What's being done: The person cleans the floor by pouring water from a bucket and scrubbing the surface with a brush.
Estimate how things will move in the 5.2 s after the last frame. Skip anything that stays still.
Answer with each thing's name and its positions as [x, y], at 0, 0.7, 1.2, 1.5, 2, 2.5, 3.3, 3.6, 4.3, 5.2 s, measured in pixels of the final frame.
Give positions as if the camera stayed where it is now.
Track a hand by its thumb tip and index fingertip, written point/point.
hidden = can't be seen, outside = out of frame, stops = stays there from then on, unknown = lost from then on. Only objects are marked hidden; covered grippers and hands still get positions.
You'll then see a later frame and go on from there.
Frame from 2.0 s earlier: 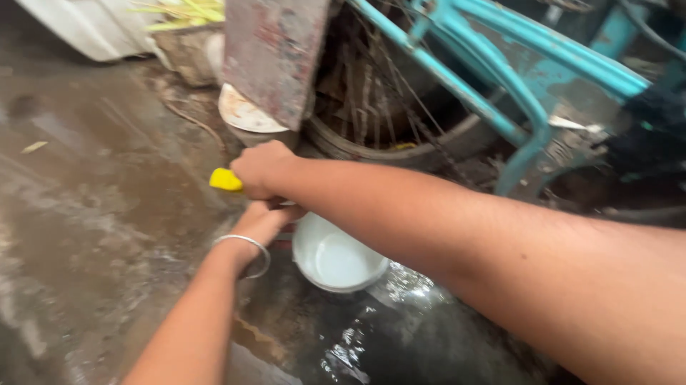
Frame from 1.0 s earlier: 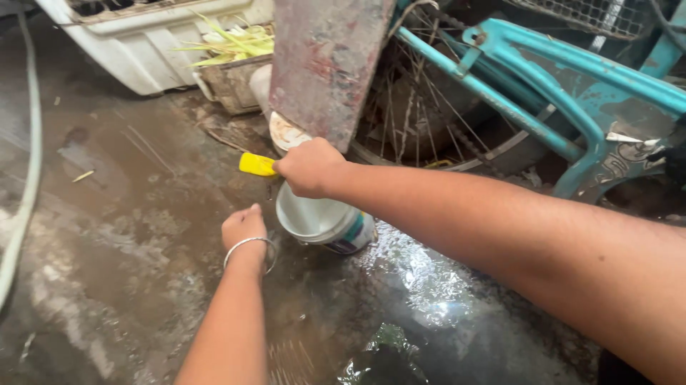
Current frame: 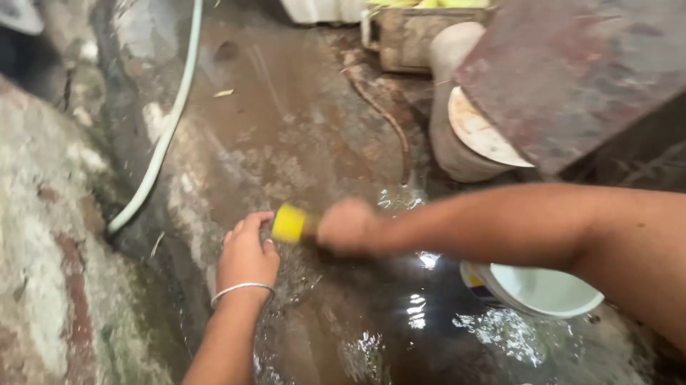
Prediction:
yellow scrub brush: [292, 225] [279, 294] [274, 264] [271, 272] [265, 314] [261, 301] [275, 217] [298, 298] [385, 230] [402, 233]
left hand: [270, 244]/[268, 216] [250, 238]/[243, 214] [240, 242]/[230, 217] [238, 244]/[230, 218] [239, 252]/[233, 228] [216, 245]/[213, 224] [228, 252]/[224, 237] [261, 254]/[257, 238] [325, 274]/[325, 252] [322, 276]/[321, 257]
right hand: [337, 239]/[339, 239] [326, 301]/[314, 297] [329, 266]/[333, 262] [320, 284]/[312, 278] [303, 315]/[273, 301] [299, 307]/[270, 295] [307, 241]/[309, 239] [338, 318]/[345, 318] [393, 263]/[396, 259] [408, 276]/[406, 268]

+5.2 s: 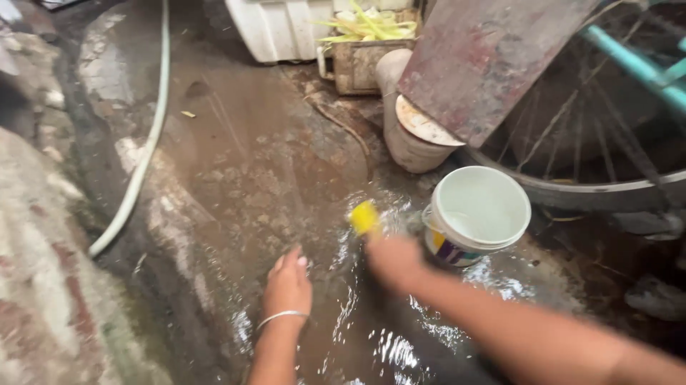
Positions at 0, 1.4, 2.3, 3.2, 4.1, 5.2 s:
yellow scrub brush: [366, 219] [336, 252] [329, 190] [325, 207] [325, 230] [329, 167]
left hand: [301, 261]/[298, 248] [305, 246]/[300, 236] [304, 215]/[299, 203] [294, 205]/[288, 195] [293, 208]/[287, 200] [312, 220]/[302, 204]
right hand: [376, 254]/[374, 249] [370, 284]/[353, 264] [343, 212]/[344, 212] [345, 232]/[338, 224] [343, 239]/[335, 234] [342, 184]/[337, 182]

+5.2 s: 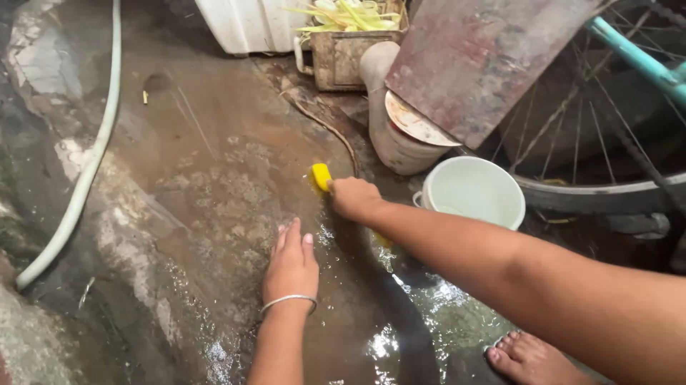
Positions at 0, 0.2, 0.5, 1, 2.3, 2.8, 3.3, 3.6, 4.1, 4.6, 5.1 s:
yellow scrub brush: [323, 178] [328, 242] [340, 194] [296, 299] [273, 299] [298, 216] [253, 229] [252, 220] [236, 253] [203, 242] [190, 234]
left hand: [307, 237]/[295, 220] [310, 256]/[298, 235] [297, 264]/[284, 243] [265, 266]/[251, 250] [233, 273]/[219, 261] [226, 264]/[205, 250] [219, 266]/[203, 251] [216, 287]/[192, 260] [237, 290]/[203, 250] [194, 260]/[152, 229] [198, 243]/[166, 207]
right hand: [338, 196]/[332, 193] [356, 268]/[343, 258] [350, 226]/[351, 226] [331, 296]/[289, 298] [311, 290]/[313, 288] [334, 214]/[318, 216] [291, 225]/[272, 229] [291, 216]/[279, 218] [275, 250]/[268, 247] [229, 266]/[228, 264] [214, 257]/[213, 252]

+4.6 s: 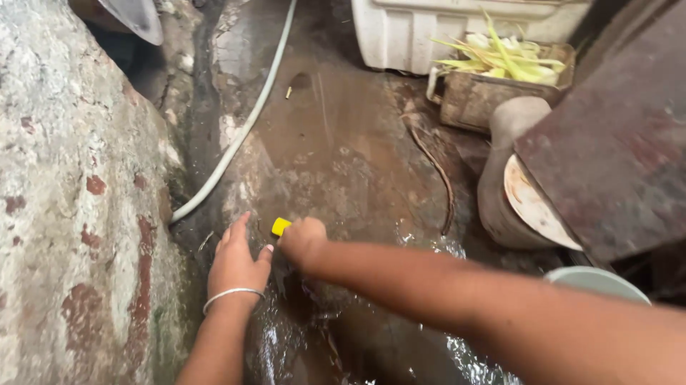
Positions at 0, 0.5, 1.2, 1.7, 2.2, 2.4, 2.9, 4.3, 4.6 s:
yellow scrub brush: [282, 227] [274, 216] [294, 213] [310, 226] [339, 161] [316, 210] [357, 191] [367, 170] [339, 137]
left hand: [269, 249]/[245, 212] [276, 233]/[261, 194] [281, 200]/[270, 160] [289, 202]/[284, 166] [291, 199]/[286, 165] [288, 200]/[283, 167] [296, 191]/[287, 163] [301, 179]/[302, 148] [304, 179]/[301, 149]
right hand: [296, 255]/[295, 252] [286, 242]/[287, 236] [317, 223]/[314, 218] [357, 238]/[354, 237] [364, 182]/[367, 184] [347, 209]/[341, 193] [383, 208]/[367, 197] [387, 195]/[375, 182] [353, 155]/[354, 157]

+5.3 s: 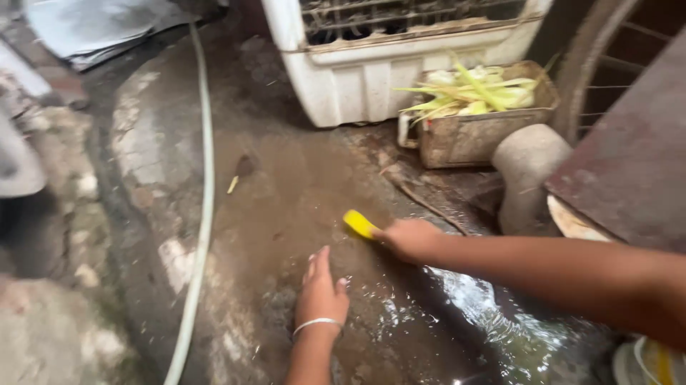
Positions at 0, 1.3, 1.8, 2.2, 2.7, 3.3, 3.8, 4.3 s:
yellow scrub brush: [361, 225] [436, 279] [457, 306] [408, 249] [358, 288] [324, 221] [332, 204] [314, 227]
left hand: [342, 282]/[324, 246] [366, 293]/[348, 254] [369, 305]/[353, 261] [373, 307]/[355, 264] [339, 294]/[326, 258] [291, 272]/[272, 256] [288, 270]/[268, 257] [292, 271]/[275, 258]
right hand: [393, 245]/[377, 237] [476, 311]/[443, 288] [506, 346]/[468, 315] [428, 277]/[424, 271] [388, 312]/[377, 302] [352, 239]/[355, 239] [343, 219]/[349, 224] [334, 249]/[334, 250]

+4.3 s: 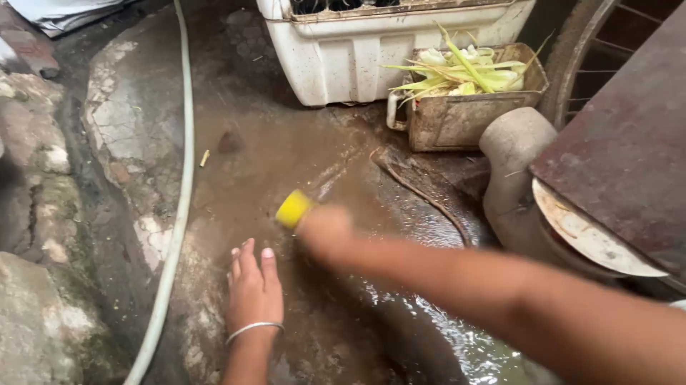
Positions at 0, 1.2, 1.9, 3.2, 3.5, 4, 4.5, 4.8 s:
yellow scrub brush: [295, 210] [330, 246] [318, 369] [257, 270] [256, 202] [213, 246] [178, 368] [236, 252]
left hand: [268, 253]/[250, 240] [293, 306]/[270, 292] [296, 314]/[270, 294] [211, 266]/[205, 258] [220, 259]/[214, 252] [200, 265]/[198, 257] [190, 269]/[189, 264] [194, 270]/[195, 264]
right hand: [315, 234]/[315, 234] [365, 262]/[365, 258] outside/[345, 369] [293, 286]/[281, 279] [274, 225]/[278, 224] [240, 270]/[248, 269] [229, 294]/[240, 290] [275, 267]/[280, 267]

